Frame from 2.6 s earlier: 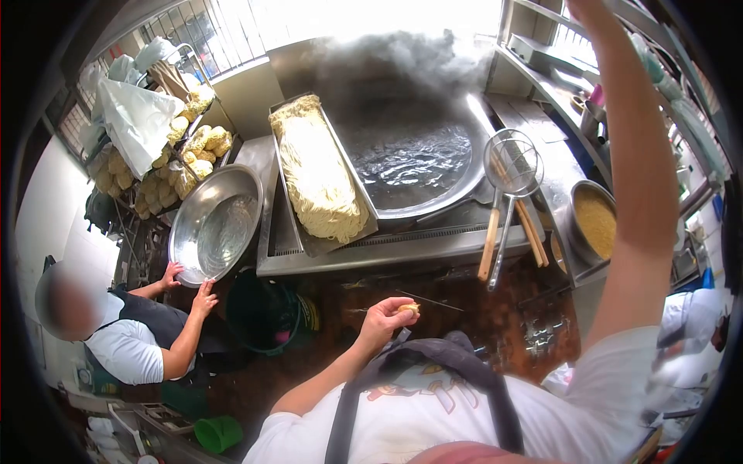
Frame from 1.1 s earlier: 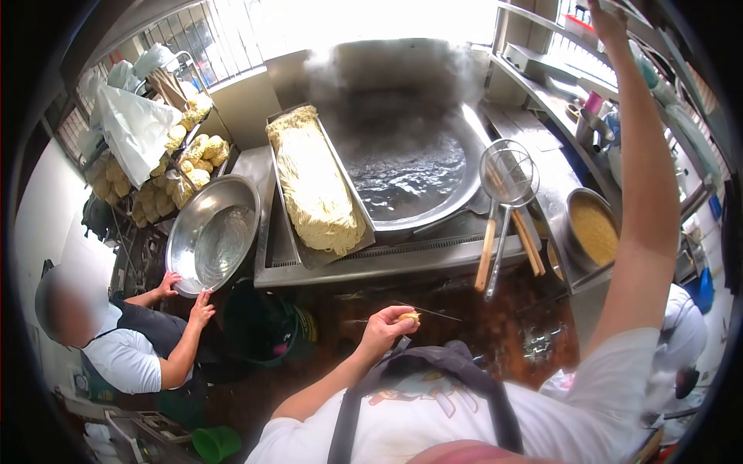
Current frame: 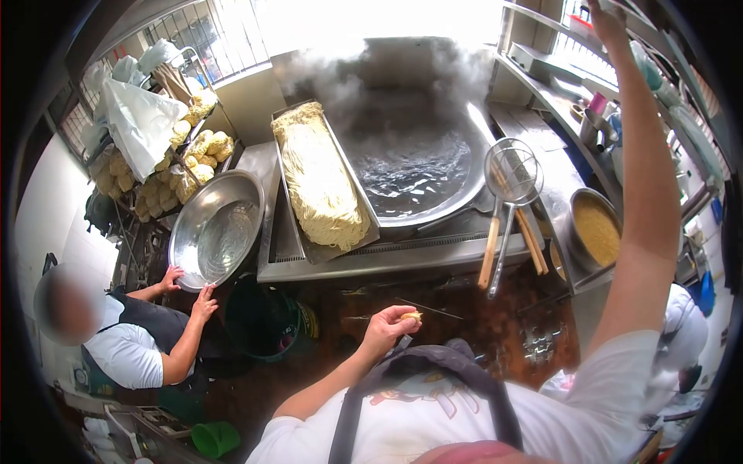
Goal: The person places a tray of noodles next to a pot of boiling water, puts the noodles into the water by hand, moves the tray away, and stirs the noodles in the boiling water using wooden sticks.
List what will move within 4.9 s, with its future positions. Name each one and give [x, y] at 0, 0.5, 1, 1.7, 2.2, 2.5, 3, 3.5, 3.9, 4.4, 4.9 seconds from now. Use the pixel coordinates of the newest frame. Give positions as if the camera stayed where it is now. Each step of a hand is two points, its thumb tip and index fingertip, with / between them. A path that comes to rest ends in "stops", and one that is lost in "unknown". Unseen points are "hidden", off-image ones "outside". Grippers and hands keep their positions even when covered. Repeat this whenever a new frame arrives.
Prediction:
small yellow piece of food: [412, 316] [412, 316] [413, 315] [412, 314] [413, 313] [414, 314] [411, 313] [419, 314] [441, 307] [506, 320] hidden
left hand: [412, 319]/[416, 310] [411, 319]/[414, 310] [412, 318]/[416, 310] [412, 317]/[416, 309] [412, 316]/[415, 308] [414, 317]/[418, 309] [410, 316]/[413, 308] [420, 317]/[423, 308] [440, 313]/[447, 290] [490, 328]/[503, 302] [457, 339]/[507, 351]
right hand: outside/[609, 3] outside/[608, 4] outside/[610, 4] outside/[609, 6] outside/[610, 9] outside/[609, 1] [503, 183]/[498, 186] [448, 352]/[450, 359] [477, 356]/[483, 356] [467, 342]/[471, 340] [474, 351]/[476, 349]

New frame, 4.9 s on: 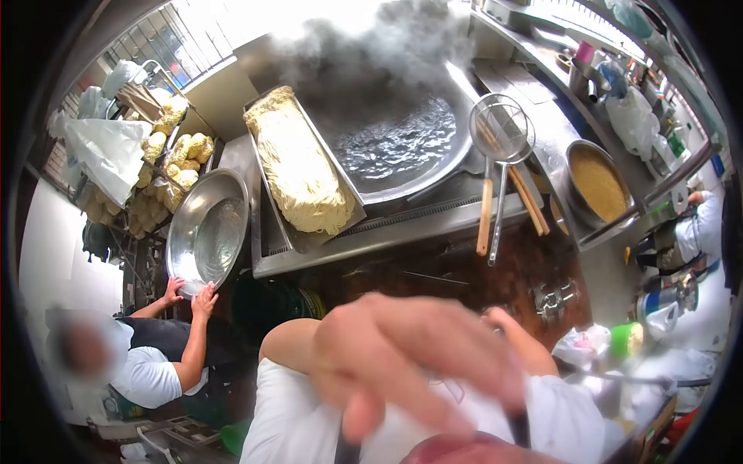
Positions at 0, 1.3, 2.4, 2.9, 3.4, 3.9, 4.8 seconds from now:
left hand: [375, 417]/[456, 410] [341, 340]/[344, 348] [345, 321]/[344, 325] [368, 340]/[366, 343] [348, 348]/[345, 350] [284, 274]/[288, 289] [271, 130]/[259, 146]
right hand: [480, 319]/[483, 317] [430, 313]/[435, 301] [461, 216]/[461, 208] [415, 224]/[423, 232] [406, 244]/[400, 244] [339, 256]/[345, 257] [283, 131]/[301, 126]

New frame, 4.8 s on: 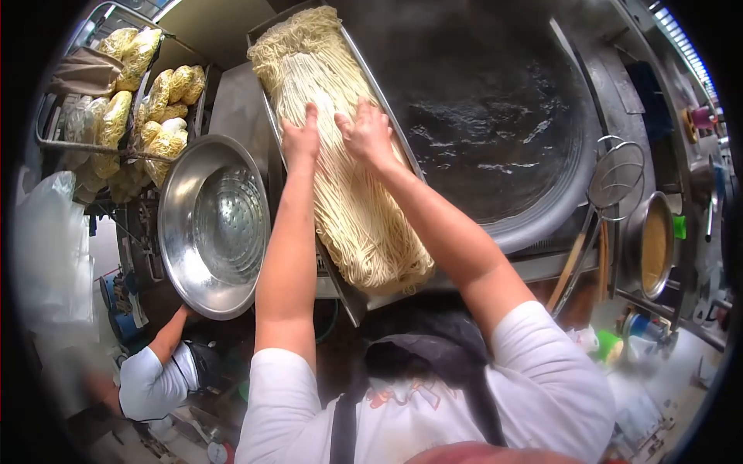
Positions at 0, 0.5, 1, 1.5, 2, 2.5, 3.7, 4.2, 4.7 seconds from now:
pile of raw yellow noodles: [346, 162] [334, 145] [341, 145] [291, 96] [380, 101] [426, 108] [349, 145] hidden hidden
left hand: [309, 103]/[284, 118] [265, 68]/[301, 53] [289, 80]/[315, 80] [172, 0]/outside unknown
right hand: [335, 115]/[364, 99] [323, 51]/[323, 52] [331, 83]/[352, 76] outside unknown

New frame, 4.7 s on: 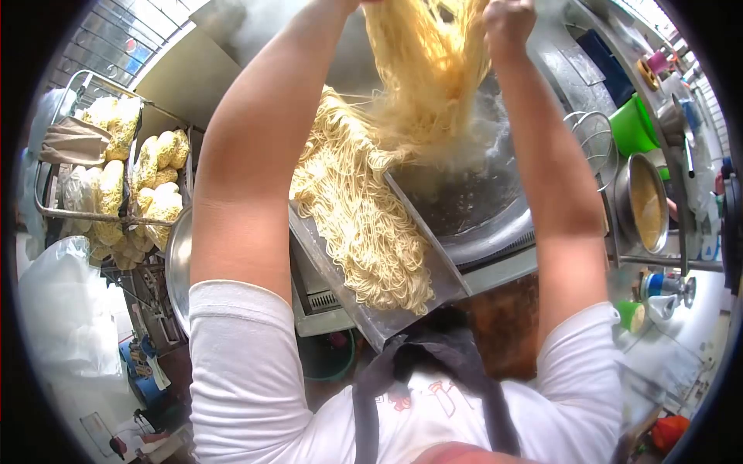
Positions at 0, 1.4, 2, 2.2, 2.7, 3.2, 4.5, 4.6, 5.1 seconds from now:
pile of raw yellow noodles: hidden [346, 188] [401, 69] [403, 85] [390, 120] [375, 119] [426, 153] stops
long rectangular steel tray: [352, 215] [352, 215] [352, 215] [352, 215] [352, 215] [352, 215] [293, 403] [281, 424] [310, 435]

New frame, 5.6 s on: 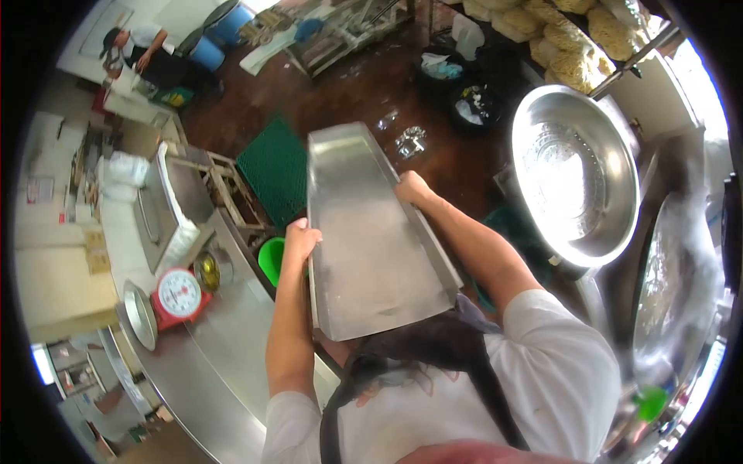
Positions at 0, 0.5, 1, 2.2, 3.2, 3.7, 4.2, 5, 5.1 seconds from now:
long rectangular steel tray: [366, 226] [337, 49] [305, 18] outside outside hidden hidden hidden hidden
left hand: [317, 240]/[316, 230] [297, 82]/[306, 54] [242, 45]/[250, 33] [265, 7]/[272, 3] [326, 5]/[335, 2] [384, 92]/[402, 103] [361, 222]/[358, 248] [382, 308]/[384, 333] [406, 304]/[413, 326]
right hand: [398, 193]/[398, 192] [354, 79]/[365, 75] [356, 32]/[358, 33] outside [338, 31]/[345, 32] [290, 164]/[296, 171] [274, 212]/[275, 220] [299, 320]/[302, 326] [317, 340]/[320, 347]

